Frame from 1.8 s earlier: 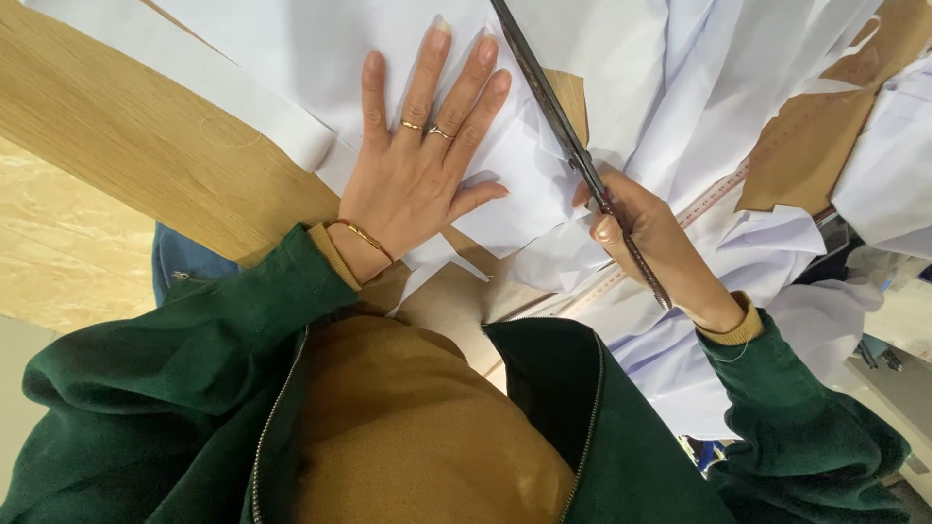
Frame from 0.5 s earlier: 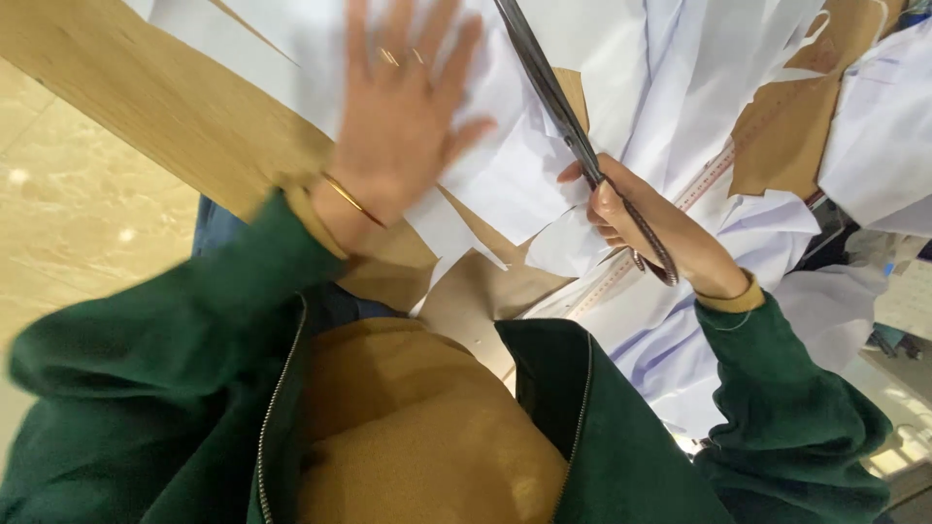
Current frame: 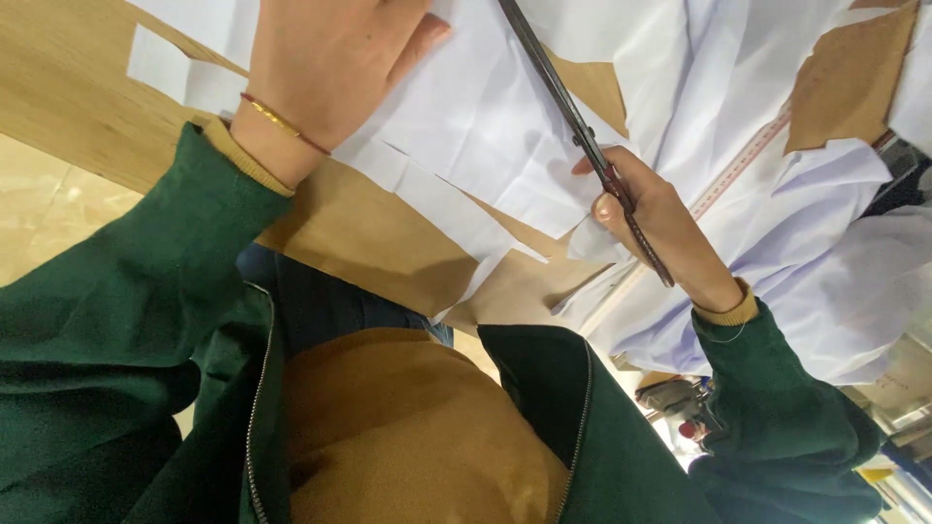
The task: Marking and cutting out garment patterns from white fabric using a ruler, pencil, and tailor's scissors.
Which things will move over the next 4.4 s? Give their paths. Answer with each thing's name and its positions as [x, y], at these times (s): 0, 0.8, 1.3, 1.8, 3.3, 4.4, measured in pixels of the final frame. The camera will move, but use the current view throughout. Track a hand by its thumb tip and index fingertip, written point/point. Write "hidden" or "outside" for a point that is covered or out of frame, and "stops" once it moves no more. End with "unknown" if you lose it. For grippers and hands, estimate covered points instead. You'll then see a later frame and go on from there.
tailor's scissors: [587, 141] [542, 159] [515, 161] [501, 162] [468, 140] [479, 127]
right hand: [591, 189]/[572, 180] [538, 211]/[530, 198] [507, 211]/[496, 201] [496, 215]/[477, 200] [463, 195]/[438, 194] [485, 187]/[448, 194]

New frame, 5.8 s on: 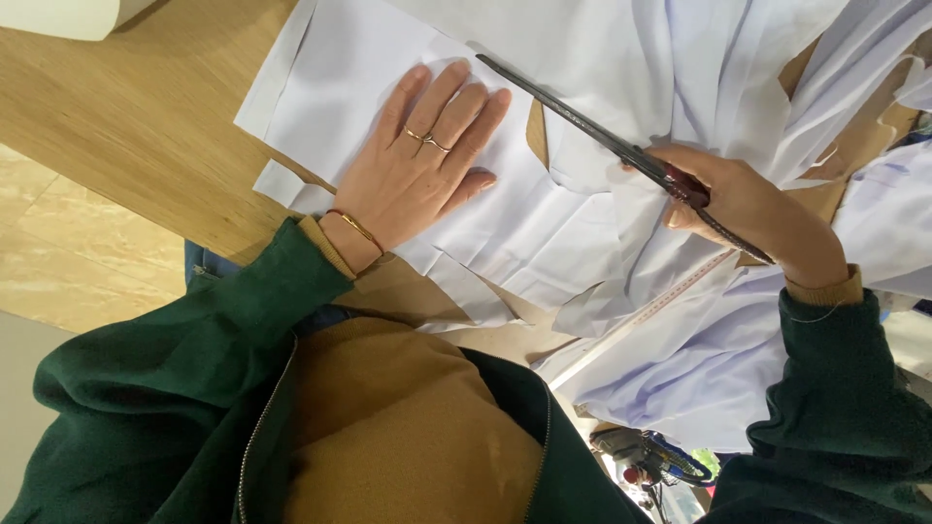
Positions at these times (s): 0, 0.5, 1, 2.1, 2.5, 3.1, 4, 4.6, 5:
tailor's scissors: [635, 156] [636, 146] [613, 136] [576, 109] [556, 102] [546, 94] [618, 290] [599, 349] [598, 346]
white fabric pattern piece: [437, 160] [437, 160] [437, 160] [437, 160] [437, 160] [437, 160] [446, 179] [461, 147] [436, 144]
left hand: [496, 171]/[504, 94] [492, 168]/[512, 101] [496, 170]/[515, 99] [503, 173]/[523, 102] [505, 177]/[522, 103] [504, 177]/[524, 103] [416, 101]/[423, 47] [353, 21]/outside [289, 22]/[230, 6]
right hand: [676, 196]/[645, 153] [671, 199]/[639, 157] [656, 195]/[605, 161] [628, 170]/[587, 152] [603, 166]/[572, 142] [589, 161]/[568, 137] [579, 319]/[591, 290] [555, 356]/[589, 348] [552, 355]/[589, 343]

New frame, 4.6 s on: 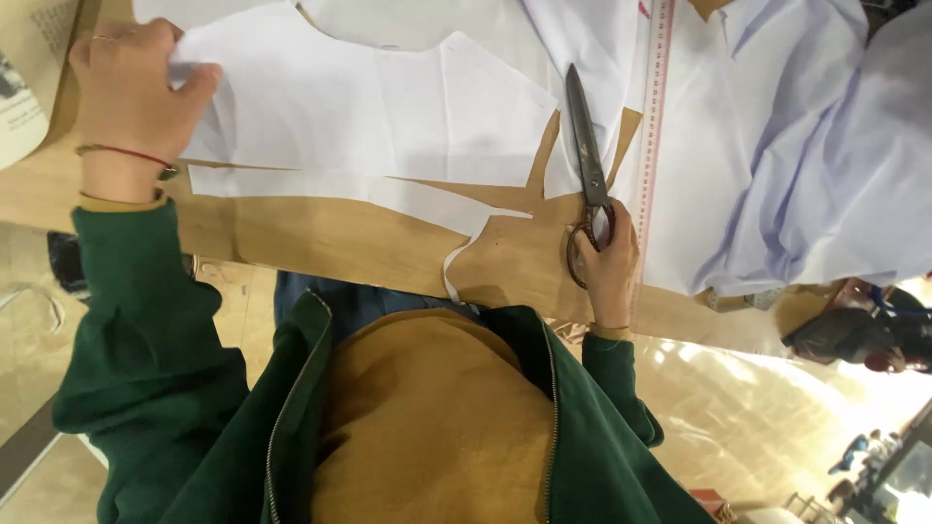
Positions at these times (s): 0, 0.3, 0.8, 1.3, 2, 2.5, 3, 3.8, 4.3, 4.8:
tailor's scissors: [593, 182] [589, 179] [576, 167] [576, 167] [581, 182] [583, 196] [523, 162] [520, 146] [523, 144] [513, 160]
white fabric pattern piece: [364, 109] [340, 118] [338, 112] [372, 171] [360, 170] [359, 173] [366, 178] [372, 183] stops
left hand: [213, 65]/[176, 61] [175, 89]/[134, 97] [170, 114]/[153, 108] [227, 101]/[151, 84] [439, 163]/[427, 148] [430, 154]/[449, 152] [436, 162]/[439, 165] stops
right hand: [577, 230]/[608, 200] [574, 231]/[607, 197] [468, 164]/[459, 136] [469, 253]/[463, 215] [583, 253]/[589, 221] [593, 242]/[606, 197] [588, 180]/[544, 163] [566, 179]/[536, 135] [581, 168]/[532, 139] [551, 188]/[526, 152]

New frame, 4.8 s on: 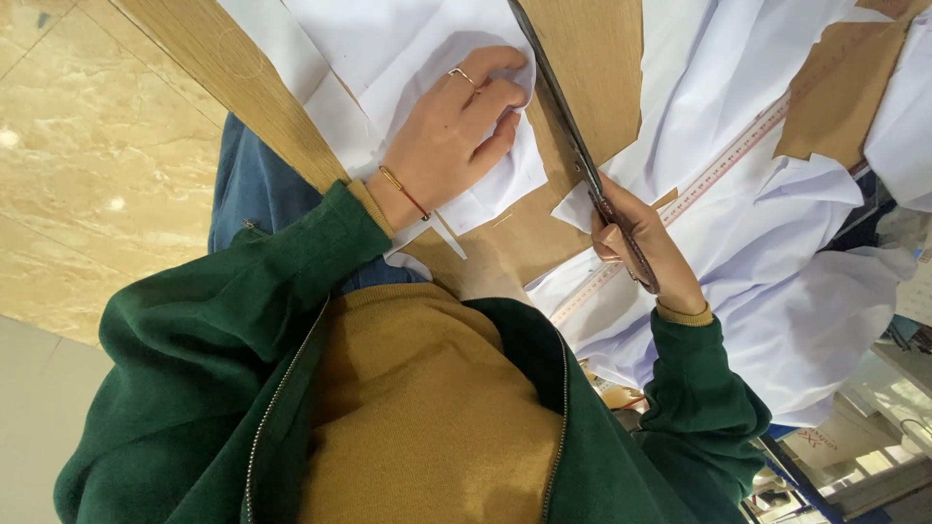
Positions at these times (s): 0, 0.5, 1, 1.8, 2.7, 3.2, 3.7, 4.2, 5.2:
tailor's scissors: [588, 169] [583, 175] [576, 170] [594, 178] [616, 191] stops
white fabric pattern piece: [408, 65] [411, 67] [412, 70] [424, 64] outside outside outside outside hidden
narrow white fabric strip: [323, 102] [323, 102] [323, 102] [323, 102] [337, 87] [333, 75] [333, 75] [333, 75] [332, 66]
left hand: [506, 108]/[511, 107] [507, 108]/[513, 106] [507, 107]/[514, 107] [523, 119]/[522, 103] [345, 74]/[317, 42] outside outside outside [326, 65]/[364, 7]
right hand: [598, 227]/[583, 163] [587, 222]/[571, 163] [580, 217]/[570, 156] [575, 247]/[609, 199] [512, 209]/[568, 203] [572, 188]/[593, 196] outside outside [673, 166]/[719, 163]

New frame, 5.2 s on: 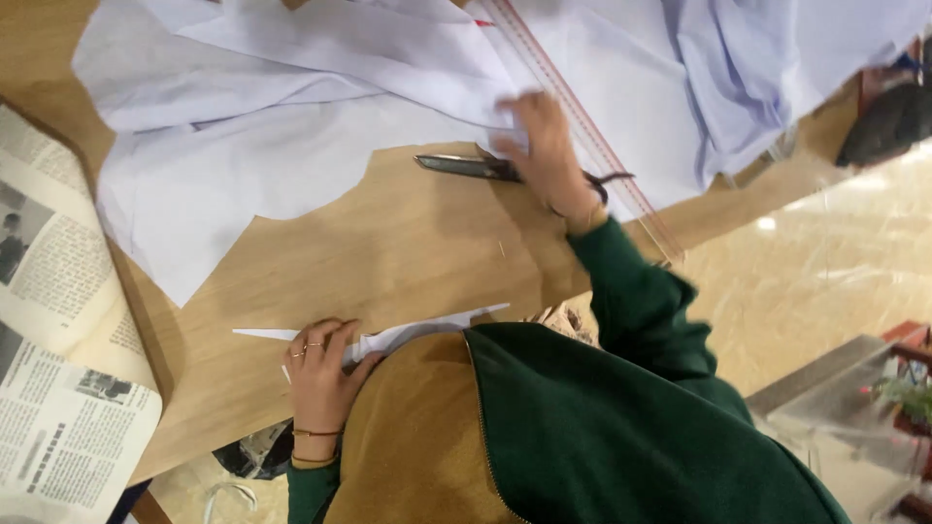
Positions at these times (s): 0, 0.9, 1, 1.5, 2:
tailor's scissors: [510, 170] [497, 184] [493, 187] [491, 189] [483, 193]
narrow white fabric strip: [379, 341] [262, 376] stops
newspaper sheet: [61, 327] [71, 352] [84, 351] [128, 321] [167, 294]
left hand: [376, 348]/[355, 325] [116, 317]/[29, 352] [69, 302]/outside [228, 291]/[228, 270] [229, 284]/[223, 257]
right hand: [502, 126]/[506, 94] [504, 208]/[522, 189] [504, 210]/[518, 195] [496, 211]/[511, 197] [493, 216]/[502, 202]

